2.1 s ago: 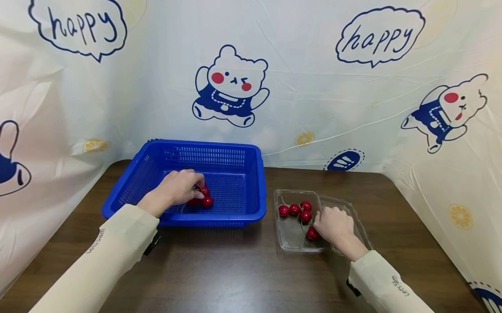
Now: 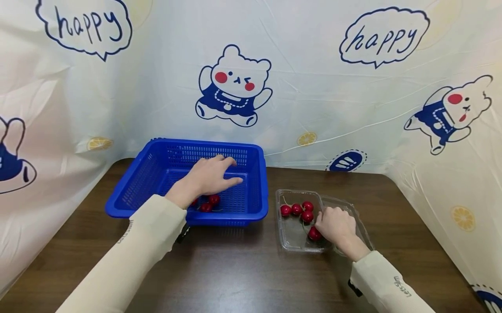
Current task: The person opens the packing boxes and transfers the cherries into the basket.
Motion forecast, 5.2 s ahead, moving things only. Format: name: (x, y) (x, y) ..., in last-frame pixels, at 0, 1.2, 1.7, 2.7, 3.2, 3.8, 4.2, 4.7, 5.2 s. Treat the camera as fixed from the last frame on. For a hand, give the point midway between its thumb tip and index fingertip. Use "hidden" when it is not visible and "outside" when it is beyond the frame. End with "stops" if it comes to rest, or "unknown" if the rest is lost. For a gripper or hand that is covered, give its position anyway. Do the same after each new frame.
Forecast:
left hand: (230, 171) (285, 203) (297, 214) (309, 226) (310, 227) (306, 228) (302, 226) (300, 230) (297, 230)

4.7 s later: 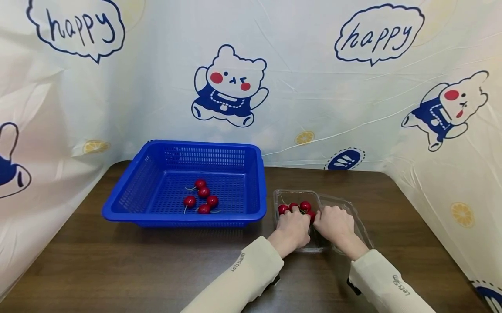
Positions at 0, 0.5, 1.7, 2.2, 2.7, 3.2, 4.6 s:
left hand: (299, 230) (296, 230) (296, 222) (297, 216) (292, 205) (283, 190) (225, 166)

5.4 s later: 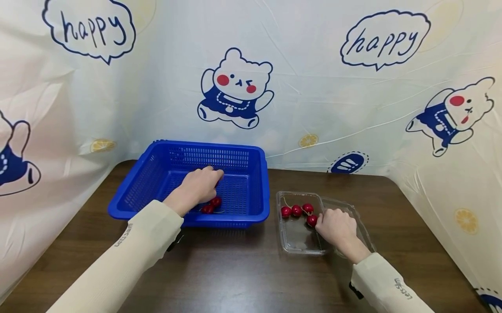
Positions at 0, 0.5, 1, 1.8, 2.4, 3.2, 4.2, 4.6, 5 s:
left hand: (211, 183) (202, 190) (199, 196) (202, 191) (214, 187) (258, 170) (296, 197) (296, 210) (289, 209)

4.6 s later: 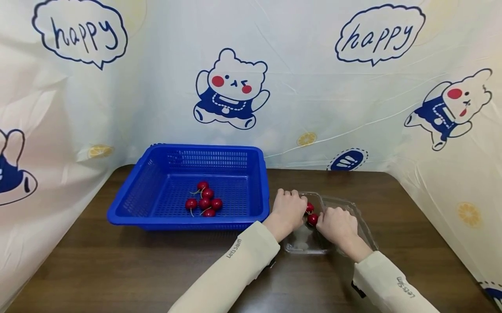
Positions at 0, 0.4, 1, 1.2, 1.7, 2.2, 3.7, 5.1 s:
left hand: (296, 210) (289, 209) (290, 210) (290, 213) (289, 216) (288, 216) (293, 211) (278, 189)

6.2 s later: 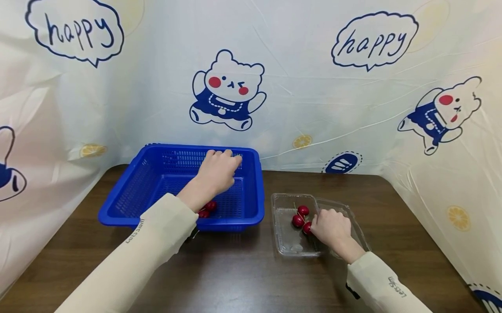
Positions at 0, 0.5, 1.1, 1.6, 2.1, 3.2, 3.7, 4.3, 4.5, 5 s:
left hand: (231, 167) (211, 169) (196, 184) (190, 190) (188, 192) (195, 179) (215, 171) (241, 165) (253, 169) (284, 197)

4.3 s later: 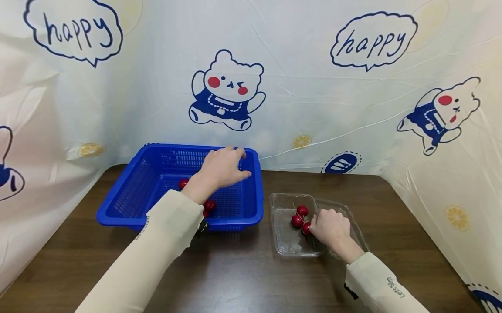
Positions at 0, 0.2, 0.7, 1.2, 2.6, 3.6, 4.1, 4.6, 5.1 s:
left hand: (241, 165) (252, 169) (283, 197) (294, 214) (295, 225) stops

